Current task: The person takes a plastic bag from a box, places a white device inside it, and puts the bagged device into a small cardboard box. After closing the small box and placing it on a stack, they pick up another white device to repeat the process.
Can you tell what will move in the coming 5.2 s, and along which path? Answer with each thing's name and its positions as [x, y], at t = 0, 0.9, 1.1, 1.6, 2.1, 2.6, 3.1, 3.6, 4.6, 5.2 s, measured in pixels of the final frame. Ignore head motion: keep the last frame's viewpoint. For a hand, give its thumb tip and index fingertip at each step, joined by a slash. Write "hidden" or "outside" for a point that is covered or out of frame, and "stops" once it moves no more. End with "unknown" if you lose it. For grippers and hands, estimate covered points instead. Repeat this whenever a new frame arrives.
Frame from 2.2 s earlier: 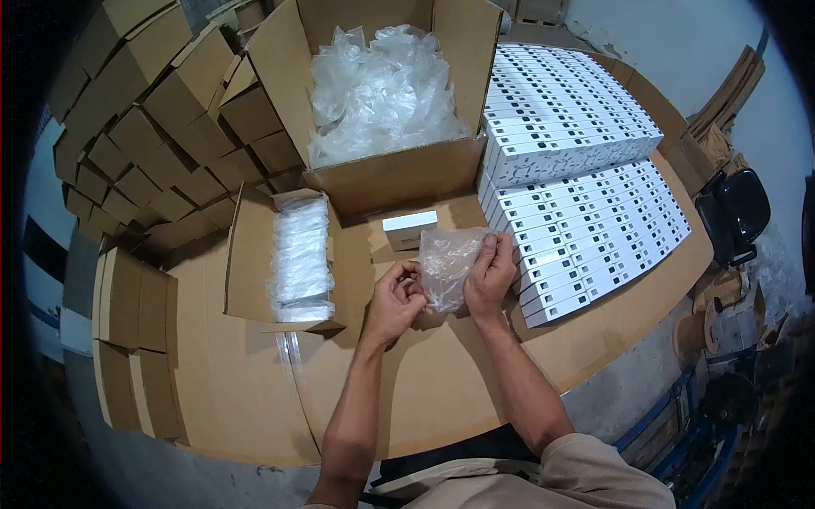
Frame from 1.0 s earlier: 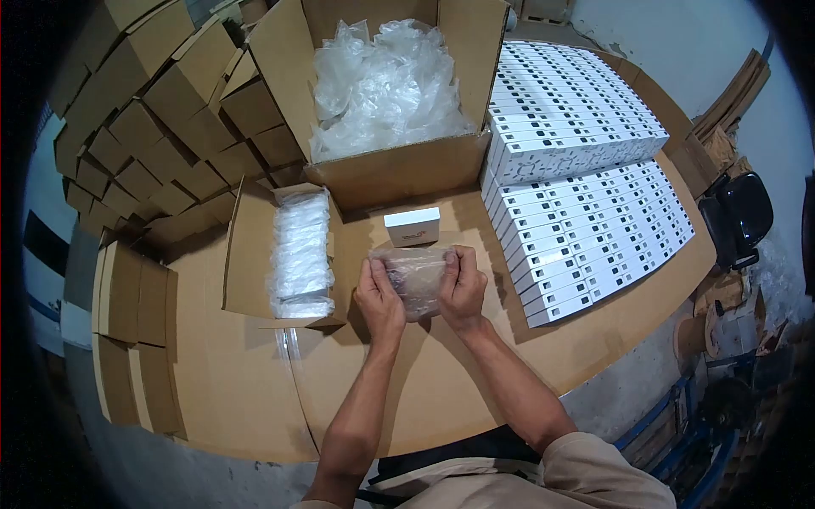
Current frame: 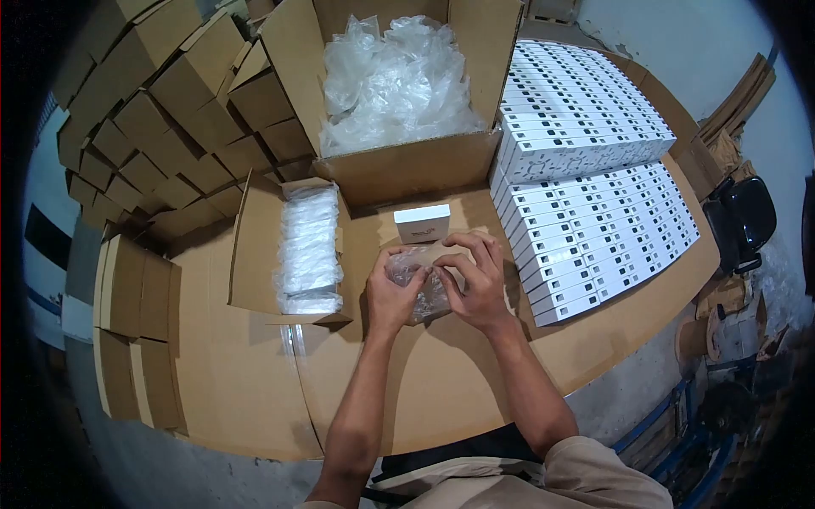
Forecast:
white square device with logo: [423, 224] [423, 224] [423, 224] [423, 224] [422, 218] [444, 191] [435, 213] [436, 229] [420, 239] [421, 263]
left hand: [425, 271]/[408, 253] [437, 288]/[425, 256] [440, 286]/[425, 257] [431, 288]/[418, 272] [431, 278]/[418, 268] [432, 280]/[416, 266] [429, 279]/[415, 266] [429, 279]/[414, 264] [390, 248]/[405, 249] [381, 242]/[402, 233]
right hand: [441, 270]/[443, 261] [431, 284]/[419, 255] [436, 271]/[431, 256] [467, 214]/[461, 199] [447, 228]/[446, 207] [470, 213]/[481, 204] [466, 222]/[475, 213] [467, 225]/[475, 213] [435, 265]/[441, 207] [442, 250]/[440, 237]

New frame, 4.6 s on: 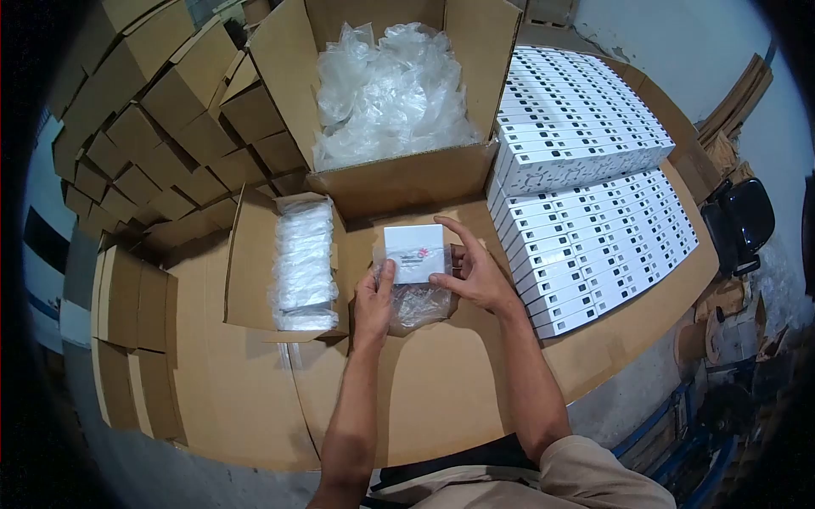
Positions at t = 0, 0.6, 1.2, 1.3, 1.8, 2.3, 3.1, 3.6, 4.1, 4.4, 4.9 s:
clear plastic bag: [418, 293] [417, 283] [417, 276] [418, 275] [415, 269] [414, 267] [416, 272] [415, 267] [417, 271] [421, 270] [424, 271]
white square device with logo: [415, 255] [417, 279] [417, 278] [418, 277] [417, 273] [415, 271] [418, 273] [416, 271] [419, 272] stops
left hand: [385, 262]/[400, 263] [376, 257]/[398, 248] [378, 259]/[402, 252] [376, 260]/[401, 252] [381, 260]/[395, 250] [402, 267]/[394, 253] [398, 262]/[395, 262] [394, 259]/[380, 251] [397, 261]/[377, 248] [413, 276]/[400, 256] [411, 277]/[408, 257]
right hand: [430, 280]/[437, 221] [438, 265]/[436, 252] [442, 258]/[439, 252] [440, 261]/[438, 255] [433, 260]/[432, 231] [426, 274]/[425, 257] [436, 261]/[441, 264] [437, 279]/[425, 264] [436, 274]/[431, 253] stops

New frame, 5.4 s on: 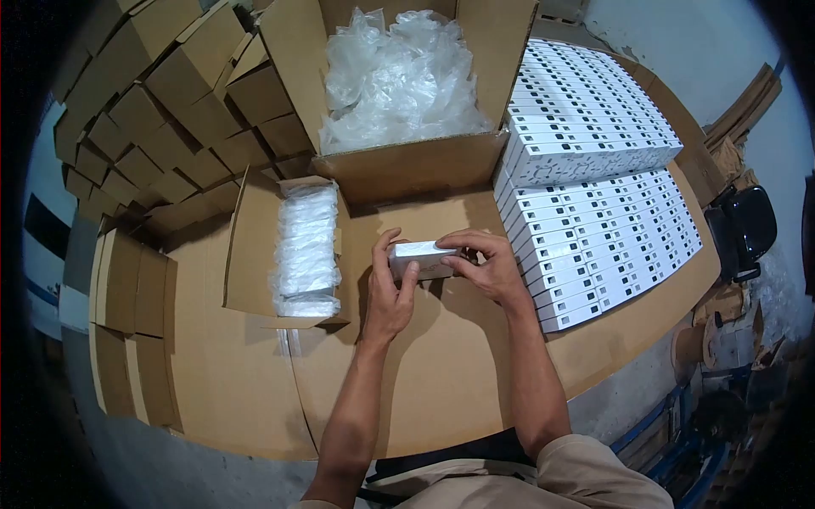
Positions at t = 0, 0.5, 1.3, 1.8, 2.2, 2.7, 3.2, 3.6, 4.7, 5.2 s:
clear plastic bag: [424, 258] [409, 233] [293, 293] [283, 291] [288, 287] [288, 287] [304, 285] [300, 288] hidden hidden
white square device with logo: [424, 258] [412, 235] [297, 293] [284, 291] [288, 287] [288, 287] [304, 285] [300, 288] hidden hidden
small cardboard box of bagged devices: [299, 251] [299, 251] [299, 251] [299, 251] [299, 251] [303, 256] [305, 252] [307, 254] [406, 328] [410, 337]
left hand: [414, 264]/[393, 230] [419, 350]/[388, 309] [410, 416]/[383, 378] [409, 415]/[385, 378] [409, 414]/[385, 378] [411, 415]/[384, 378] [348, 314]/[262, 314] [332, 297]/[267, 296] [367, 381]/[332, 313] [377, 391]/[340, 343]
right hand: [447, 262]/[442, 245] [444, 252]/[450, 228] [344, 302]/[324, 286] [326, 309]/[286, 284] [323, 341]/[293, 291] [334, 351]/[293, 294] [426, 366]/[411, 296] [452, 403]/[445, 349] [452, 379]/[497, 313] [449, 362]/[488, 341]

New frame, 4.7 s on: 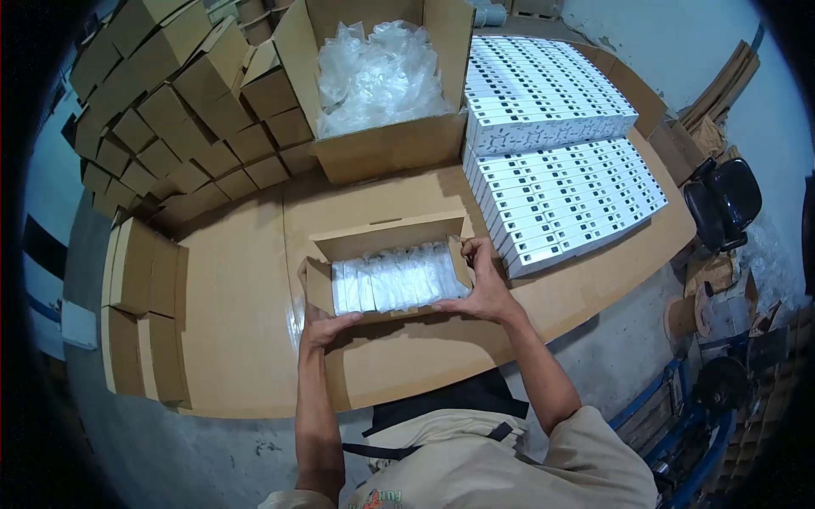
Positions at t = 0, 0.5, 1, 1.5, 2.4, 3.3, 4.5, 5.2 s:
left hand: [360, 318]/[329, 265] [368, 324]/[337, 284] [369, 319]/[344, 289] [367, 328]/[347, 300] [359, 324]/[350, 312] [403, 321]/[374, 311] [383, 326]/[364, 316] [372, 327]/[340, 289]
right hand: [431, 308]/[464, 250] [428, 293]/[458, 272] [432, 294]/[442, 261] [422, 325]/[426, 310] [464, 294]/[467, 285] [421, 321]/[423, 314] [458, 299]/[460, 293] [492, 295]/[494, 273]

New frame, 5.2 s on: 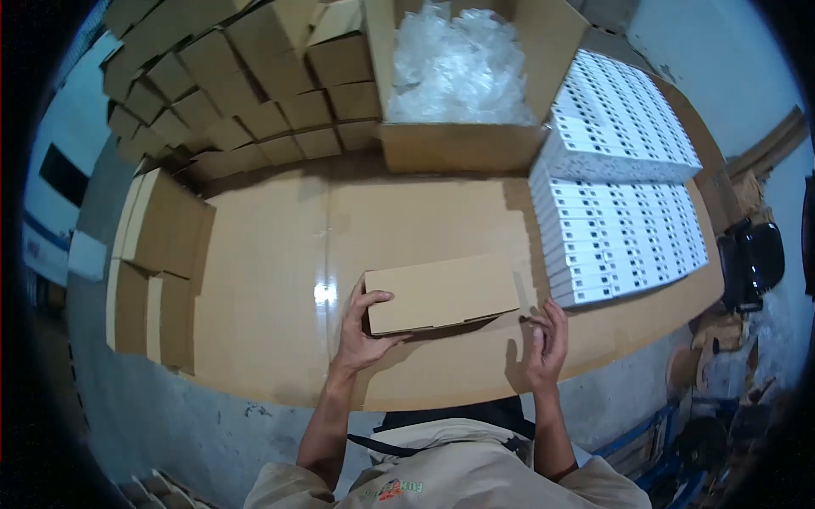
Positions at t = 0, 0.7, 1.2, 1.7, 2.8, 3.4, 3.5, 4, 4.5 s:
small cardboard box of bagged devices: [441, 296] [141, 279] [126, 327] [132, 310] [130, 304] [121, 304] stops
left hand: [413, 338]/[389, 295] [166, 330]/[132, 327] [140, 360]/[120, 364] [140, 342]/[121, 347] [136, 339]/[121, 347] [136, 305]/[125, 304] [177, 237]/[170, 229] [190, 211]/[194, 183] [196, 210]/[194, 185]
right hand: [539, 327]/[546, 304] [525, 328]/[540, 307] [521, 326]/[535, 304] [522, 328]/[535, 305] [525, 329]/[537, 307] [524, 328]/[537, 309] stops

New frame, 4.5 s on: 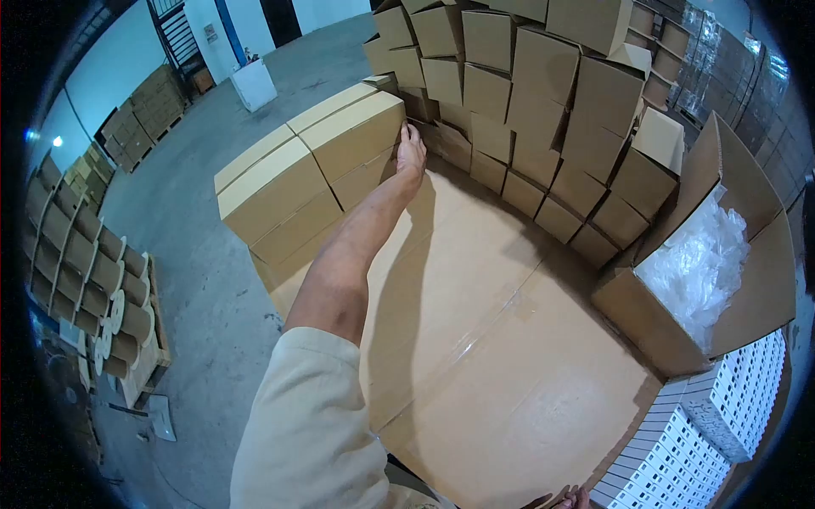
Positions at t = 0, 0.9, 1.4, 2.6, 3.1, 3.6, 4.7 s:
left hand: [400, 163]/[414, 140] [273, 240]/[242, 235] [394, 262]/[388, 246] unknown

